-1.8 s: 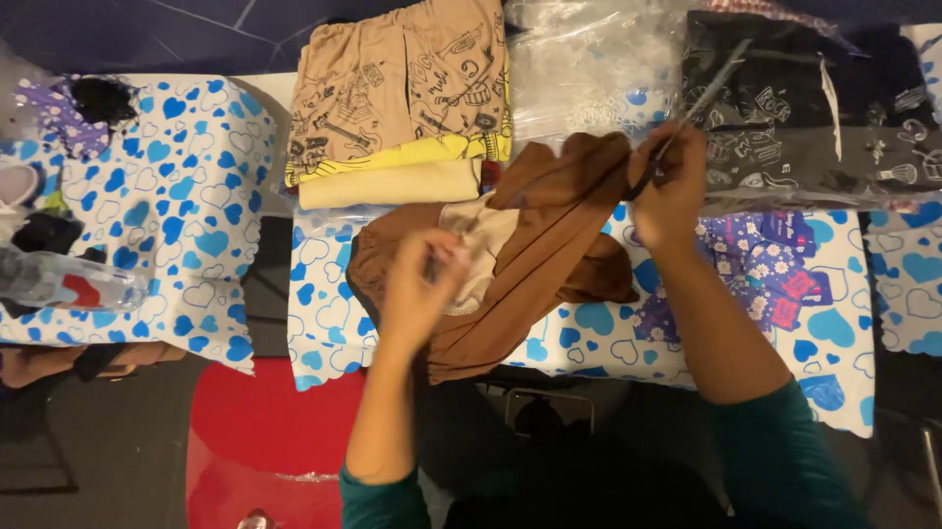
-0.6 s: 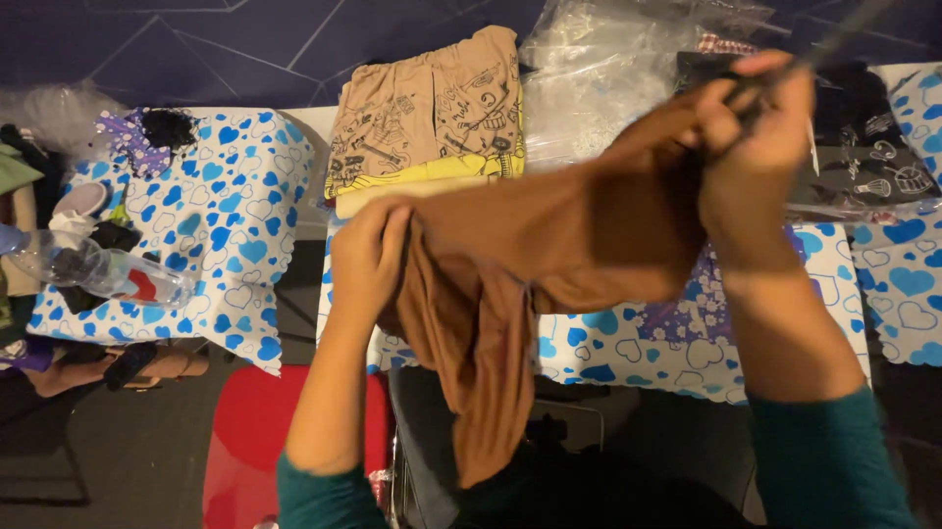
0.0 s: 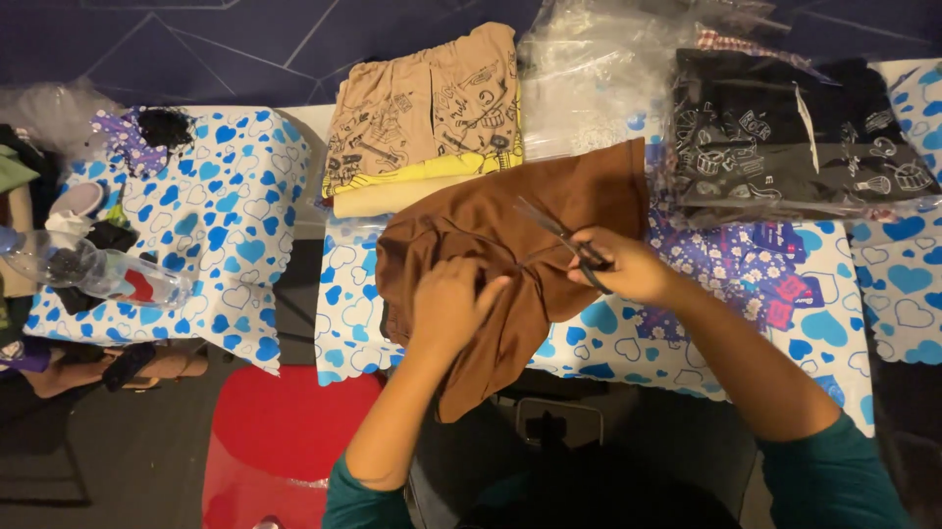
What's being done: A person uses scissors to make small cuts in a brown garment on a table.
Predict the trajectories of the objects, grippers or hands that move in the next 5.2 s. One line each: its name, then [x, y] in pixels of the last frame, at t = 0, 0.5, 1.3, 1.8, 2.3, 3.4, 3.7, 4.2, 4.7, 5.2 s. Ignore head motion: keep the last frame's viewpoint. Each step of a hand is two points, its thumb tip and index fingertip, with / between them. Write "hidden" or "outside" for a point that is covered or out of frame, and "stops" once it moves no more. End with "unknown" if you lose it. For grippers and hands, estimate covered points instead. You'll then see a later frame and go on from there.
brown garment: [508, 262] [514, 256] [527, 228] stops
black-handled scissors: [570, 241] [589, 142] [553, 191] [551, 192] [560, 189] [566, 185] [566, 185] [557, 193] [558, 192] [564, 185]
left hand: [507, 281]/[480, 271] [503, 199]/[493, 191] [519, 181]/[514, 171] [528, 185]/[512, 178] [524, 184]/[515, 169] [523, 190]/[518, 175] [525, 190]/[518, 175] [523, 189]/[517, 174] [527, 190]/[519, 175] [519, 185]/[520, 176]
right hand: [571, 273]/[574, 237] [574, 179]/[586, 135] [570, 226]/[568, 185] [566, 224]/[562, 182] [574, 216]/[569, 180] [576, 217]/[578, 183] [569, 218]/[572, 182] [568, 225]/[565, 190] [573, 220]/[571, 187] [574, 219]/[575, 185]

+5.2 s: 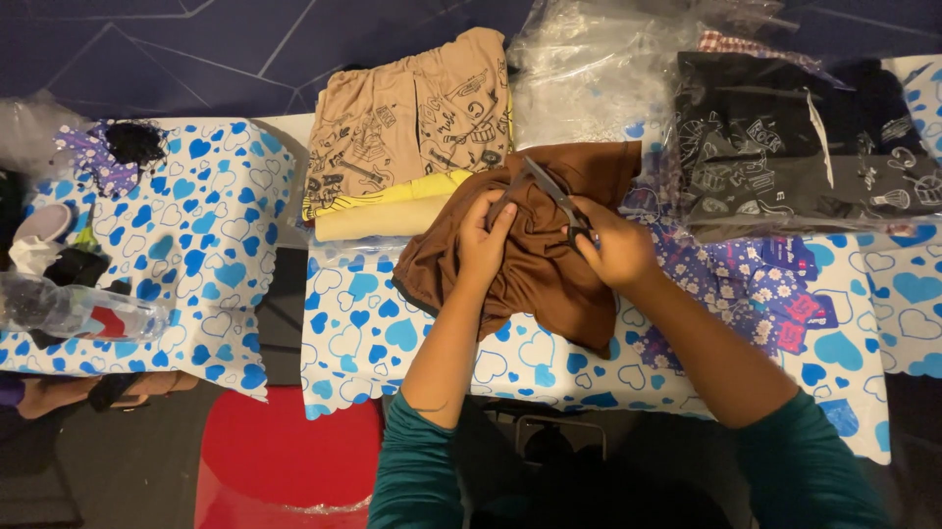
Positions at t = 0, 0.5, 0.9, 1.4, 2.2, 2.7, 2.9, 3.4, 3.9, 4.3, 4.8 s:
black-handled scissors: [561, 200] [545, 216] [538, 232] [541, 222] [546, 216] [546, 219] [559, 212] stops
left hand: [514, 204]/[515, 194] [507, 203]/[502, 194] [497, 203]/[496, 204] [496, 199]/[499, 206] [494, 198]/[496, 210] [493, 200]/[495, 210] [493, 200]/[497, 211] [495, 199]/[496, 205] [490, 194]/[495, 205] [482, 194]/[486, 210] [483, 195]/[486, 210]
right hand: [572, 236]/[573, 200] [559, 248]/[553, 215] [558, 261]/[549, 227] [561, 250]/[555, 216] [558, 248]/[569, 232] [566, 246]/[561, 214] [571, 249]/[570, 206] [569, 247]/[568, 206] [565, 245]/[565, 210] [572, 240]/[568, 209] [573, 238]/[569, 209]

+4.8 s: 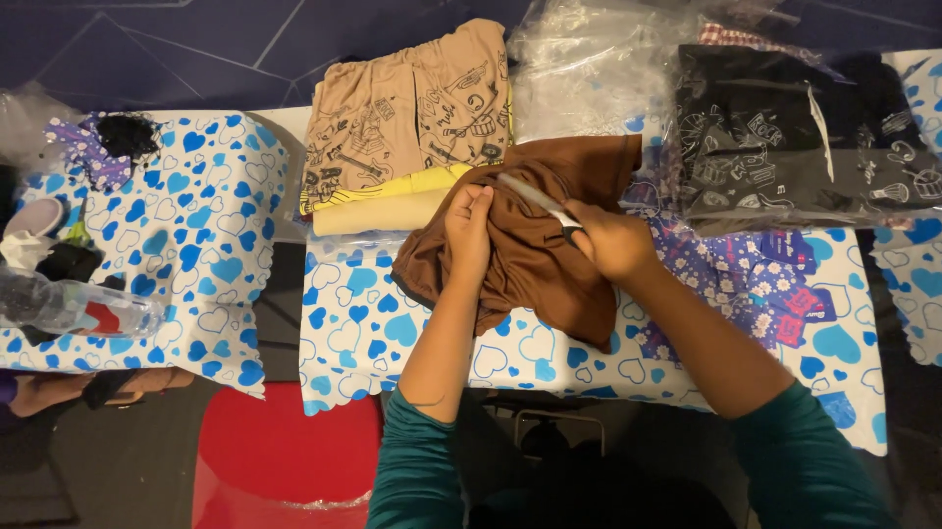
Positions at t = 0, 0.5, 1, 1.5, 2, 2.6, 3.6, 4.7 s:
left hand: [482, 189]/[484, 205] [480, 190]/[484, 203] [484, 190]/[486, 199] [507, 195]/[496, 192] [507, 201]/[498, 191] [506, 200]/[498, 191] [502, 208]/[507, 182] [504, 190]/[506, 189]

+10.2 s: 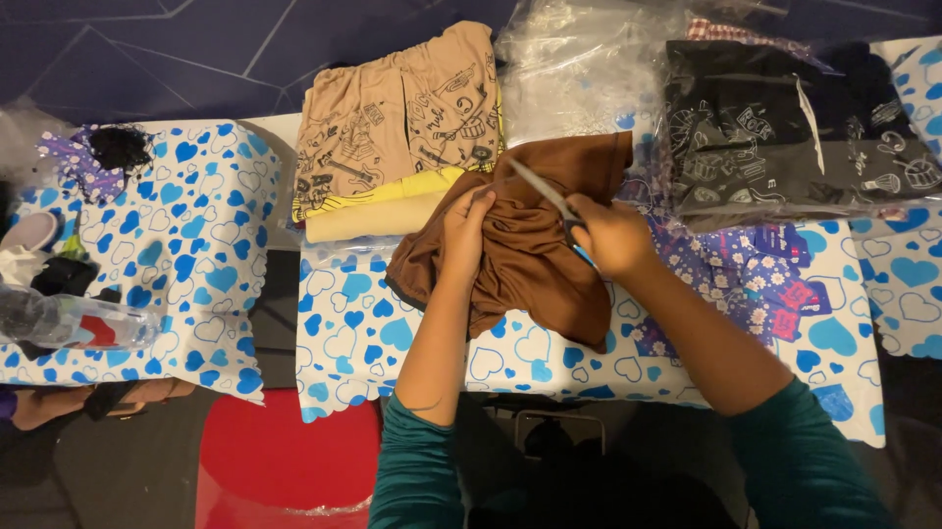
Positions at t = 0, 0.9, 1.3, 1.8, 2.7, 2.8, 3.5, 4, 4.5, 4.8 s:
black-handled scissors: [558, 201] [560, 197] [554, 203] [553, 207] [550, 223] [549, 224] [550, 228] [546, 228] [546, 228] [540, 233]
right hand: [574, 229]/[572, 197] [577, 230]/[576, 197] [575, 234]/[572, 205] [571, 238]/[567, 205] [553, 250]/[548, 237] [561, 248]/[550, 249] [563, 246]/[556, 258] [557, 246]/[550, 255] [556, 245]/[546, 252] [542, 255]/[535, 248]

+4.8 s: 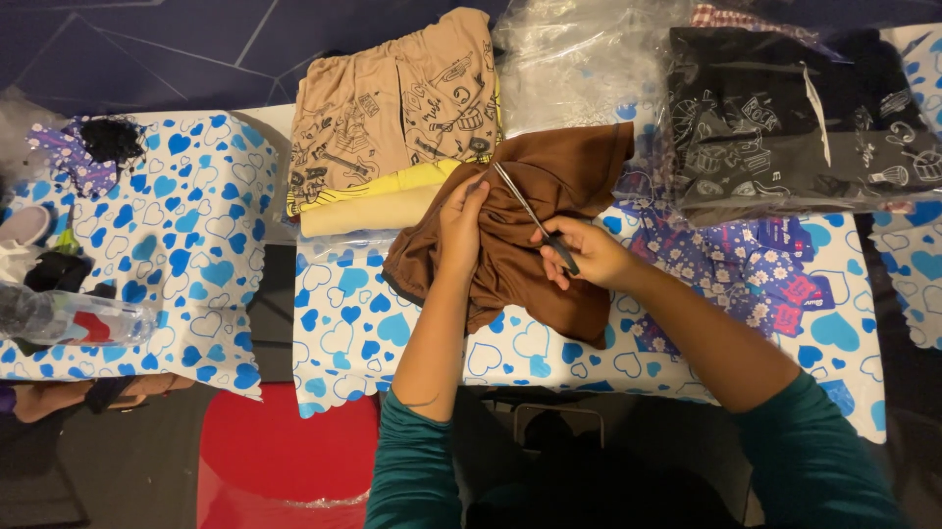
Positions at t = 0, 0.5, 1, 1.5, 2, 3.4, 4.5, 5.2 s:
black-handled scissors: [539, 223] [541, 222] [539, 220] [561, 198] [546, 195] [544, 196] [546, 199] [571, 174]
right hand: [541, 246]/[534, 239] [542, 248]/[537, 234] [541, 247]/[538, 230] [554, 224]/[554, 203] [565, 226]/[562, 187] [568, 219]/[562, 190] [565, 231]/[563, 192] [583, 209]/[585, 170]

